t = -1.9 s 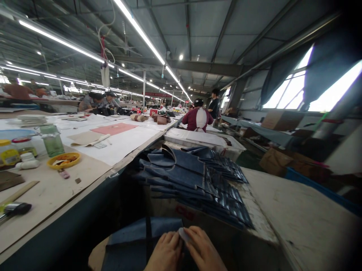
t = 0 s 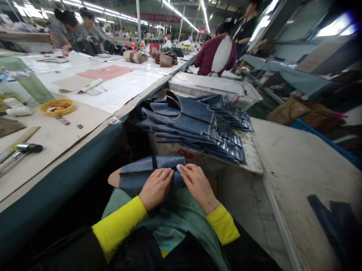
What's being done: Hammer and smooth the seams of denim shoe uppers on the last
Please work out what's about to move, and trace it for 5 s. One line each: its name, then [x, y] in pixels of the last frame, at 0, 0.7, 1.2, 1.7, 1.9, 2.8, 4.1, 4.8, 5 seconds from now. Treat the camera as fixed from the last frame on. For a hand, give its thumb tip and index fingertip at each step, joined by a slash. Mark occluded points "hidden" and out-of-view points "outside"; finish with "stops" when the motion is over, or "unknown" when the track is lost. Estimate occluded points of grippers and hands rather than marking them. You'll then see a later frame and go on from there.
blue denim shoe upper: [147, 172] [154, 180] [153, 183] [154, 184] [155, 184] [153, 177] [163, 176] stops
small gray smoothing tool: [180, 168] [161, 170] [159, 173] [158, 172] [157, 172] [153, 170] [182, 163] [167, 171] [182, 171]
left hand: [171, 182]/[176, 173] [147, 184]/[152, 172] [144, 187]/[148, 174] [148, 177]/[149, 176] [150, 178]/[153, 175] [151, 183]/[155, 174] [157, 182]/[162, 174] [156, 183]/[162, 174] [154, 182]/[161, 173]
right hand: [183, 173]/[179, 166] [164, 176]/[159, 169] [163, 177]/[157, 172] unknown

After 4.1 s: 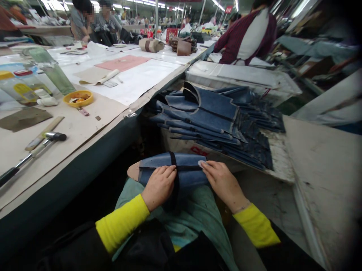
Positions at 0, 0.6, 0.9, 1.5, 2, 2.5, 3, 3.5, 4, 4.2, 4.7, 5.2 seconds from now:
blue denim shoe upper: [179, 175] [178, 175] [178, 176] [167, 182] [161, 186] [158, 191] [157, 192] [162, 182] [164, 184] [163, 182] [161, 186] [166, 183]
hammer with black handle: [25, 160] [25, 160] [25, 160] [25, 160] [25, 160] [25, 160] [25, 160] [25, 160] [15, 169] [18, 168] [16, 169] [35, 161]
small gray smoothing tool: [201, 163] [184, 170] [200, 172] [167, 168] [154, 169] [140, 171] [139, 171] [171, 172] [168, 174] [165, 171] [149, 168] [164, 162]
left hand: [173, 180]/[178, 172] [171, 181]/[178, 172] [170, 180]/[177, 171] [161, 181]/[166, 172] [143, 178]/[147, 170] [134, 180]/[134, 169] [137, 180]/[136, 164] [140, 181]/[142, 169] [23, 175]/[10, 172] [22, 174]/[9, 174] [22, 175]/[8, 175] [28, 181]/[32, 187]
right hand: [205, 170]/[199, 163] [189, 175]/[183, 169] [204, 178]/[197, 171] [171, 173]/[165, 166] [157, 174]/[153, 167] [142, 174]/[139, 169] [141, 173]/[138, 170] [173, 174]/[169, 172] [172, 178]/[167, 171] [168, 174]/[163, 166] [151, 171]/[149, 167] [166, 170]/[165, 159]

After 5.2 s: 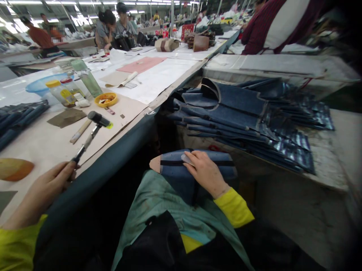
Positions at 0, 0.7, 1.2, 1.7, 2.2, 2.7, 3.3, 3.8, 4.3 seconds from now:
blue denim shoe upper: [187, 178] [189, 172] [191, 170] [194, 173] [193, 170] [195, 169] [193, 163] [194, 168] [192, 168]
hammer with black handle: [83, 150] [156, 171] [163, 166] [170, 184] [172, 172] [180, 177] [204, 170] [173, 173] [165, 161]
small gray smoothing tool: [185, 158] [201, 189] [202, 190] [206, 191] [205, 186] [207, 186] [206, 186] [208, 186] [207, 183]
left hand: [77, 165]/[79, 171] [150, 184]/[150, 183] [159, 183]/[159, 178] [163, 190]/[163, 186] [166, 186]/[166, 177] [175, 183]/[175, 180] [200, 177]/[195, 180] [168, 183]/[168, 182] [161, 179]/[160, 176]
right hand: [187, 165]/[185, 155] [207, 190]/[199, 177] [210, 192]/[201, 177] [212, 191]/[202, 175] [212, 188]/[203, 173] [214, 187]/[205, 172] [213, 188]/[205, 173] [214, 187]/[205, 173] [214, 184]/[205, 171]

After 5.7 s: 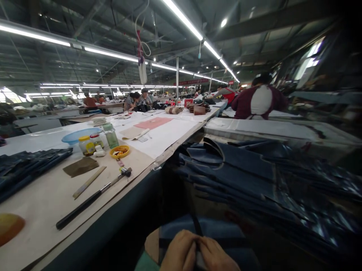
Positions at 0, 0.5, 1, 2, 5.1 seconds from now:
blue denim shoe upper: [201, 232] [203, 237] [204, 234] [223, 262] hidden
tan flat shoe last board: [153, 242] [152, 245] [152, 242] [152, 246] [175, 235]
small gray smoothing tool: hidden hidden hidden [255, 246] [284, 209]
left hand: [196, 245]/[205, 242] [201, 254]/[208, 245] [200, 239]/[202, 251] outside/[209, 244] [236, 231]/[229, 237]

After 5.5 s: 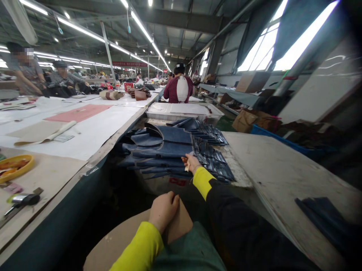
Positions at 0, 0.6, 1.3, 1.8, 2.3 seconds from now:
blue denim shoe upper: [173, 139] [169, 146] [176, 147] [213, 180] [103, 186]
tan flat shoe last board: [133, 235] [133, 237] [154, 235] stops
small gray smoothing tool: [191, 155] [184, 157] hidden hidden [209, 145]
left hand: [177, 197]/[174, 204] [169, 193]/[167, 177] [172, 163]/[170, 162] [133, 170]/[132, 175] unknown
right hand: [185, 149]/[183, 150] [177, 158]/[180, 163] [182, 192]/[178, 189] unknown

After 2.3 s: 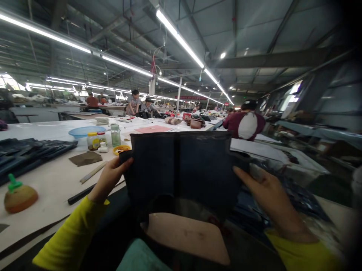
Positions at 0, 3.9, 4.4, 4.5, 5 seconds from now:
blue denim shoe upper: [181, 169] [186, 241] [186, 241] [186, 241] [181, 237]
tan flat shoe last board: [187, 236] [187, 236] [187, 236] [187, 236] [147, 224]
small gray smoothing tool: [256, 172] hidden hidden hidden [254, 264]
left hand: [133, 160]/[134, 155] [179, 228]/[178, 224] outside outside [215, 254]/[223, 239]

